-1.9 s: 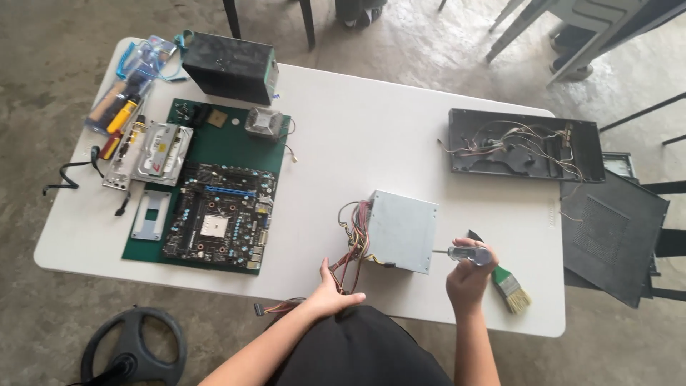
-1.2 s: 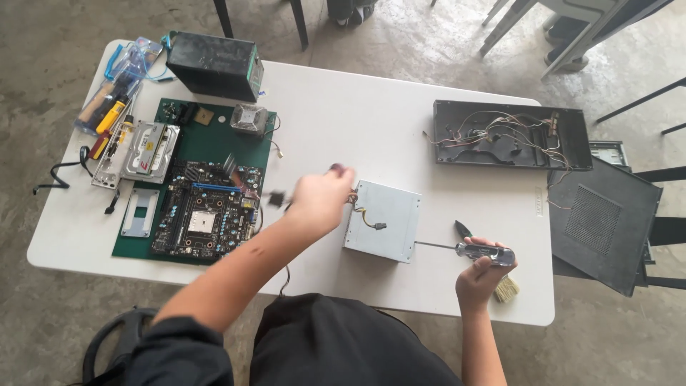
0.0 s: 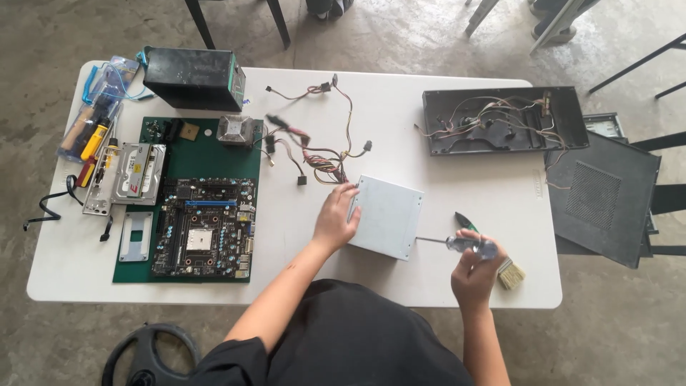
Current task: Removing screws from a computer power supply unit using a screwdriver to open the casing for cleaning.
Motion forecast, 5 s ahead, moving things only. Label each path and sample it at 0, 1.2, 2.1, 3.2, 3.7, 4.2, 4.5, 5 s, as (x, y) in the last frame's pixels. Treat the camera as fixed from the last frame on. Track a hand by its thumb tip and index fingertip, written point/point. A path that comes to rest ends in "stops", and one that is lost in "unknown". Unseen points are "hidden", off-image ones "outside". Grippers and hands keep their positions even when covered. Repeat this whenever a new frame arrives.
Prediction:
clear-handled screwdriver: (463, 244) (452, 226) (440, 205) (432, 200) (433, 203) (433, 201) (419, 193) (417, 205)
grey power supply unit with cables: (385, 218) (397, 258) (393, 260) stops
left hand: (356, 206)/(357, 188) (391, 239)/(388, 216) (395, 239)/(387, 217) (411, 214)/(421, 207) (405, 211)/(413, 218) (408, 210)/(415, 218) (410, 206)/(416, 215) (413, 216)/(416, 206)
right hand: (469, 248)/(482, 238) (458, 237)/(474, 218) (448, 212)/(447, 193) (422, 207)/(426, 194) (424, 213)/(424, 198) (425, 209)/(426, 195) (440, 193)/(447, 180) (439, 175)/(423, 193)

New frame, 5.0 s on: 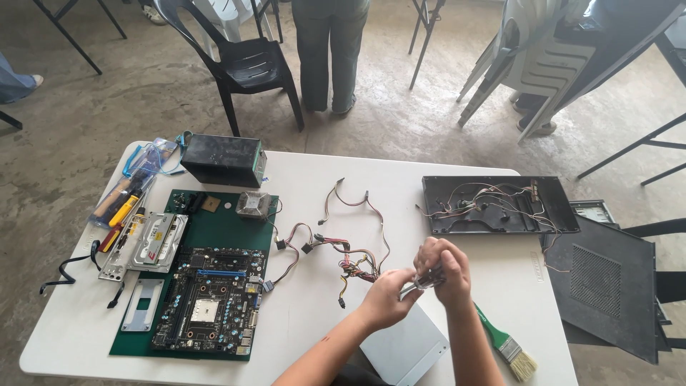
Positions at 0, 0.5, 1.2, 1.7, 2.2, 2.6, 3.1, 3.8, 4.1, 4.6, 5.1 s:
clear-handled screwdriver: (424, 280) (429, 275) (420, 264) (421, 261) (418, 253) (426, 258) (425, 259) (427, 263) (445, 268) (447, 281) (444, 287)
left hand: (421, 291)/(423, 281) (429, 286)/(414, 273) (421, 287)/(418, 269) (417, 277)/(426, 245) (427, 264)/(411, 255) (421, 279)/(427, 261) (430, 280)/(436, 255) (428, 278)/(427, 253) (395, 286)/(404, 276) (397, 287)/(400, 283) (398, 287)/(401, 282)
right hand: (444, 253)/(431, 269) (451, 246)/(435, 270) (432, 240)/(416, 245) (412, 263)/(425, 251) (433, 241)/(419, 228) (427, 259)/(432, 257) (420, 264)/(424, 242) (408, 279)/(438, 238) (447, 273)/(469, 230) (457, 275)/(466, 251) (464, 285)/(461, 256)

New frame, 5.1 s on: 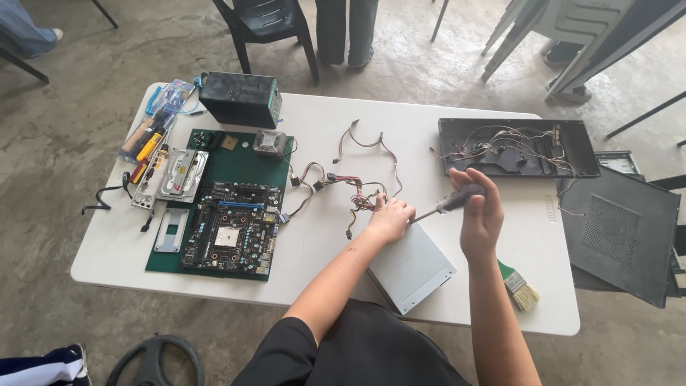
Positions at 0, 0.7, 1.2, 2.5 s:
clear-handled screwdriver: (450, 203) (517, 236) (514, 274) (545, 300)
left hand: (408, 225)/(411, 220) (414, 221)/(422, 219) (411, 227)/(421, 230) (404, 233)/(411, 225)
right hand: (470, 198)/(469, 174) (554, 240)/(575, 231) (559, 289)/(578, 275) (600, 320)/(624, 317)

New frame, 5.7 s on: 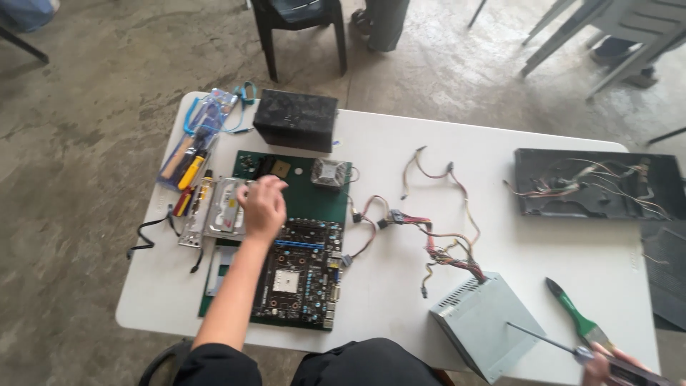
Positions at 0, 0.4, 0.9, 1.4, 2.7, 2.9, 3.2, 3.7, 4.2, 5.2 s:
clear-handled screwdriver: (595, 359) outside outside outside outside outside outside outside outside outside
left hand: (278, 196)/(287, 188) (481, 312)/(500, 309) (543, 342)/(551, 343) (542, 341)/(547, 342) (543, 344)/(550, 347) (549, 351)/(551, 352) (551, 354)/(552, 355) (543, 350)/(542, 349) (542, 355)/(551, 353) outside
right hand: (681, 373)/(608, 351) outside (660, 385)/outside (635, 385)/outside outside outside outside outside outside outside

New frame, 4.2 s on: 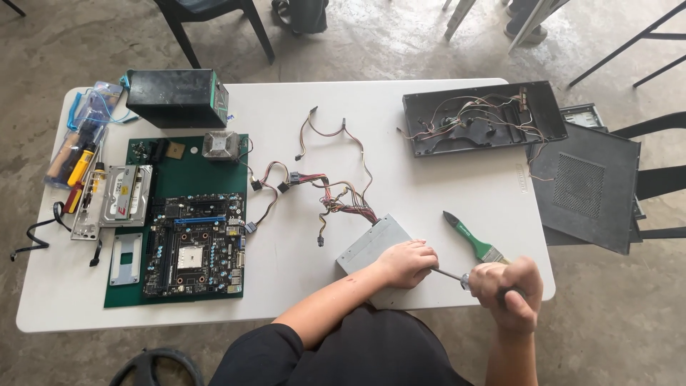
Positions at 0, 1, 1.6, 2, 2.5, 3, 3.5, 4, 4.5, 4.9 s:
clear-handled screwdriver: (477, 284) (479, 259) (472, 271) (476, 263) (472, 265) (474, 267) (478, 262) (482, 259) (483, 265) (485, 270)
left hand: (429, 272)/(437, 268) (471, 280)/(493, 239) (470, 291)/(493, 259) (468, 280)/(488, 259) (471, 279)/(488, 256) (478, 285)/(491, 252) (486, 287)/(495, 234) (486, 282)/(496, 236) (488, 290)/(501, 235) (468, 272)/(491, 249)
right hand: (514, 293)/(507, 288) (494, 268)/(484, 235) (474, 284)/(486, 254) (480, 275)/(493, 244) (461, 276)/(498, 248) (455, 272)/(495, 256) (452, 267)/(496, 238) (463, 261)/(502, 232) (466, 268)/(501, 244) (464, 263)/(521, 240)

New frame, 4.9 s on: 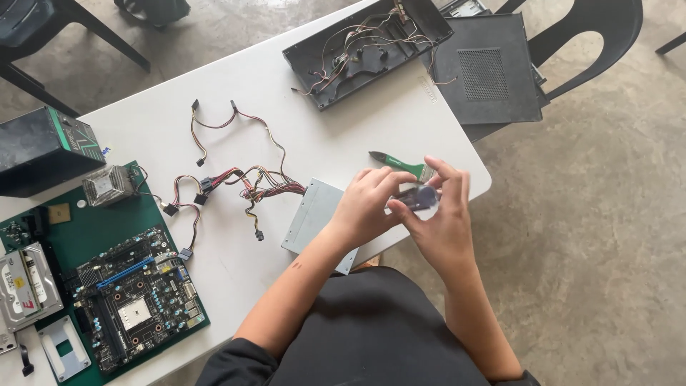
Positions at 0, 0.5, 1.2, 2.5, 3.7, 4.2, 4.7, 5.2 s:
clear-handled screwdriver: (414, 199) (446, 194) (436, 191) hidden (287, 261) (294, 257) (304, 270) (320, 283)
left hand: (405, 206)/(414, 177) (368, 215)/(374, 205) (160, 237)/(152, 233) (48, 282)/(49, 269) (297, 252)/(295, 240) stops
right hand: (389, 203)/(431, 158) (455, 197)/(489, 168) (451, 186)/(483, 165) unknown

